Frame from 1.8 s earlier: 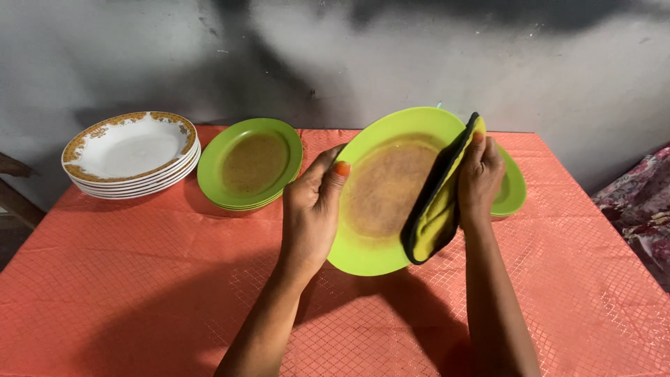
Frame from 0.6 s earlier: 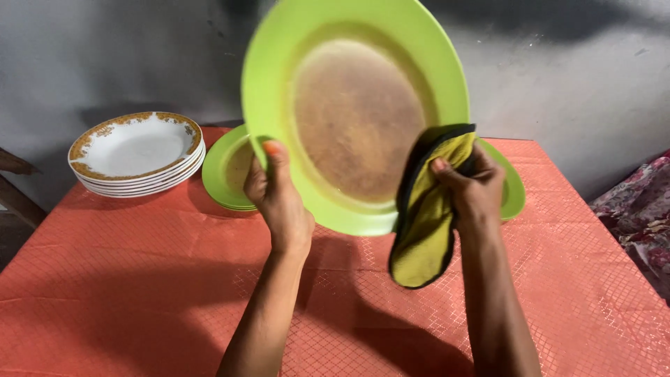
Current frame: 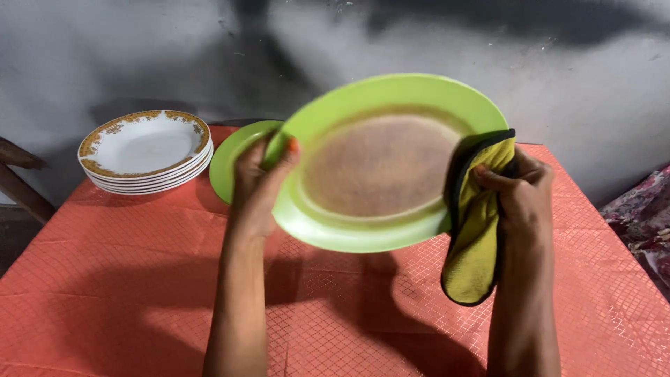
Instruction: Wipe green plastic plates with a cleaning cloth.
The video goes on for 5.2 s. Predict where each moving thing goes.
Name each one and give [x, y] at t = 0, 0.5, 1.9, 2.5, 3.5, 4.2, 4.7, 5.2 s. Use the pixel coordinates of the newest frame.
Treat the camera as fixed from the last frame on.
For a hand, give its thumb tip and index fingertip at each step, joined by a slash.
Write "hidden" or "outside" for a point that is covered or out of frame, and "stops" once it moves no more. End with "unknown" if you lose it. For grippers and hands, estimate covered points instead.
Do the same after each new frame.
yellow and grey cleaning cloth: [476, 220] [459, 161] [379, 182] [477, 158] [402, 181] [380, 195] [521, 174] [455, 223]
green oval plate marked H S: [385, 163] [452, 174] [350, 121] [428, 183] [371, 117] [384, 130] [429, 206] [385, 107]
left hand: [293, 138]/[292, 134] [358, 158]/[360, 181] [271, 141]/[290, 151] [379, 178]/[388, 205] [284, 138]/[299, 169] [302, 138]/[303, 180] [399, 196]/[382, 220] [285, 151]/[300, 154]
right hand: [469, 169]/[482, 153] [376, 203]/[403, 142] [327, 239]/[320, 210] [421, 182]/[416, 148] [357, 218]/[351, 184] [317, 232]/[315, 202] [503, 160]/[520, 118] [460, 159]/[462, 158]

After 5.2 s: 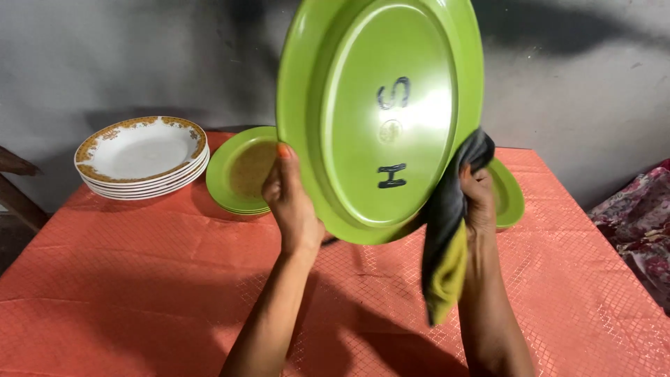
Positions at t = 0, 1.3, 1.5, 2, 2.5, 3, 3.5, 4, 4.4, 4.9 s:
yellow and grey cleaning cloth: [450, 225] [381, 218] [353, 217] [504, 190] [507, 192] [485, 209] [474, 218] [458, 192] [450, 188] [400, 207]
green oval plate marked H S: [381, 113] [337, 149] [313, 147] [505, 150] [538, 173] [494, 171] [480, 174] stops
green oval plate with white patch: [244, 170] [244, 170] [244, 170] [244, 170] [244, 170] [244, 170] [260, 162] [262, 165] [288, 159] [403, 178]
left hand: [285, 155]/[299, 158] [282, 146]/[296, 158] [251, 139]/[265, 143] [424, 244]/[415, 230] [432, 218]/[437, 203] [351, 185]/[363, 168] [278, 205]/[265, 203] [271, 197]/[273, 204] [276, 166]/[278, 167] [366, 200]/[374, 193]
right hand: [454, 162]/[456, 162] [365, 196]/[370, 172] [331, 264]/[329, 204] [487, 189]/[479, 184] [482, 192]/[480, 190] [470, 213]/[468, 214] [476, 196]/[474, 185] [456, 166]/[458, 140] [468, 138]/[486, 117] [407, 185]/[412, 175]

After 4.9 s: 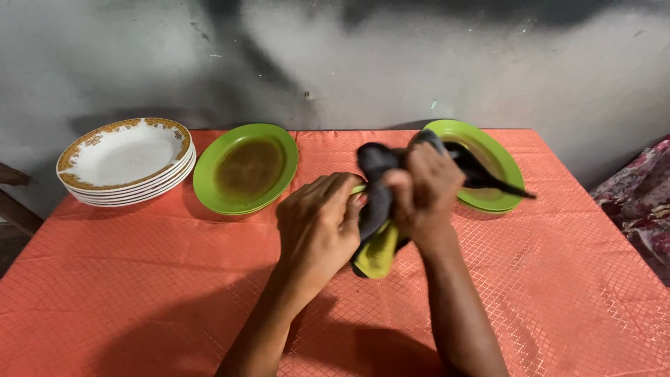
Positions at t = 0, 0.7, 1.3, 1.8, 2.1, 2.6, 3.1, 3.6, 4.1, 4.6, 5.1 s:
yellow and grey cleaning cloth: [385, 204] [447, 193] [499, 218] [429, 200] [344, 221] [406, 179] [386, 146] [411, 157] [340, 195] [403, 225] [464, 160]
green oval plate with white patch: [361, 188] [364, 141] [403, 177] [369, 98] [282, 66] [294, 112] [369, 160] [341, 157] [319, 138] [329, 108] [334, 135]
left hand: [349, 198]/[356, 191] [253, 133]/[249, 126] [330, 164]/[331, 157] [264, 126]/[277, 142] [213, 126]/[228, 122] [205, 117]/[230, 147] [318, 146]/[324, 171] [279, 143]/[288, 165] [259, 115]/[270, 132] [274, 123]/[226, 105] [269, 134]/[277, 163]
right hand: [390, 182]/[398, 168] [491, 118]/[476, 127] [518, 157]/[532, 156] [471, 131]/[465, 139] [391, 154]/[385, 159] [412, 137]/[422, 130] [326, 212]/[328, 149] [384, 162]/[388, 116] [285, 266]/[293, 179] [415, 166]/[430, 135] [491, 130]/[495, 135]

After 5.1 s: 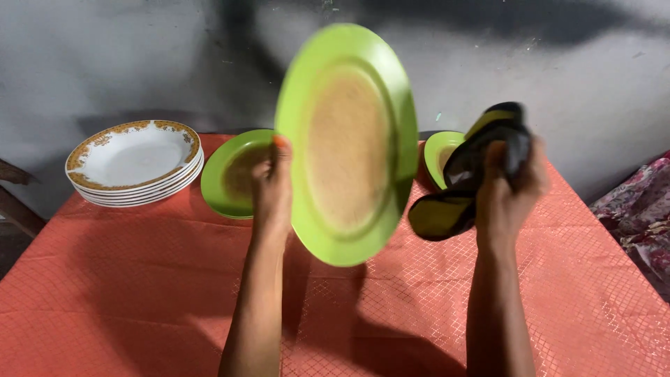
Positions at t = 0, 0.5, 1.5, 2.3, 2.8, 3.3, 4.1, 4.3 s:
yellow and grey cleaning cloth: [471, 173] [370, 185] [426, 181] [441, 177] [355, 216] [397, 193] [363, 233] [389, 198]
green oval plate with white patch: [347, 145] [381, 157] [396, 168] [418, 229] [365, 136] [351, 146] [337, 139] [340, 150]
left hand: [282, 141]/[288, 170] [303, 140]/[311, 159] [334, 154]/[334, 187] [392, 180]/[368, 212] [292, 140]/[301, 174] [271, 141]/[279, 174] [267, 131]/[264, 161] [266, 137]/[274, 173]
right hand: [499, 145]/[502, 150] [343, 215]/[323, 177] [420, 148]/[429, 115] [442, 155]/[456, 104] [324, 205]/[318, 171] [395, 186]/[382, 173] [342, 230]/[338, 232] [383, 193]/[380, 199]

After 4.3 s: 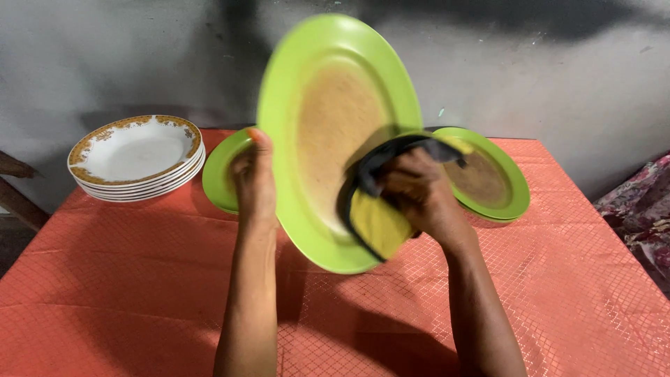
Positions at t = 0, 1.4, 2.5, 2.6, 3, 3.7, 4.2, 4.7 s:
yellow and grey cleaning cloth: [389, 194] [538, 195] [492, 202] [493, 203] [469, 214] [399, 182] [458, 201] [446, 222]
green oval plate with white patch: [340, 143] [487, 157] [475, 166] [475, 167] [486, 169] stops
green oval plate marked 8 7: [226, 172] [226, 172] [253, 166] [255, 166] [260, 158] [381, 197] [396, 185] [441, 82]
left hand: [267, 131]/[275, 168] [406, 347]/[402, 347] [255, 201]/[261, 210] [257, 199]/[263, 209] [265, 177]/[263, 179] [390, 199]/[384, 192] [347, 171]/[344, 162] [318, 158]/[318, 162]
right hand: [384, 189]/[381, 195] [490, 171]/[496, 171] [460, 205]/[463, 195] [462, 204]/[464, 194] [465, 180]/[463, 150] [399, 196]/[397, 152] [519, 142]/[478, 152] [508, 133]/[489, 151]

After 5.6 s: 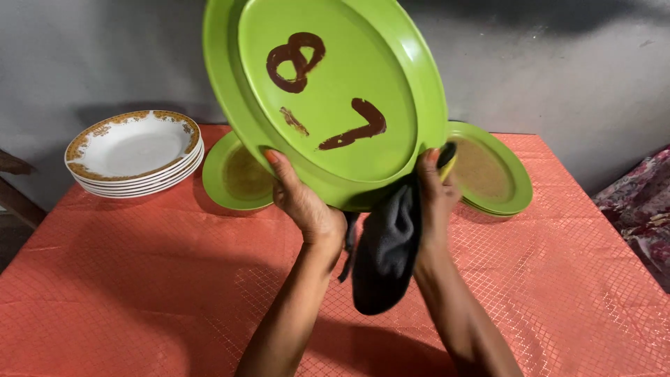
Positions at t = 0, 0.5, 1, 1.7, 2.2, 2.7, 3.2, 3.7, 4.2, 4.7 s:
yellow and grey cleaning cloth: [389, 241] [456, 228] [417, 222] [366, 169] [414, 157] [370, 183] [372, 175] [447, 160] [385, 197] [394, 182]
green oval plate marked 8 7: [325, 84] [348, 117] [483, 80] [380, 150] [411, 168] [406, 170] [390, 157] [367, 133] [402, 176] [361, 129]
left hand: [274, 137]/[283, 134] [209, 123]/[227, 116] [311, 126]/[296, 125] [310, 133]/[327, 131] [324, 150]/[332, 167] [302, 131]/[342, 124] [311, 133]/[349, 144] [293, 143]/[318, 131] [338, 149]/[362, 149] [286, 144]/[313, 136]
right hand: [433, 146]/[424, 160] [493, 135]/[487, 146] [458, 150]/[476, 177] [327, 225]/[325, 176] [364, 177]/[374, 142] [368, 214]/[338, 215] [334, 237]/[323, 181] [415, 151]/[438, 121] [357, 198]/[361, 157] [381, 164]/[404, 135]

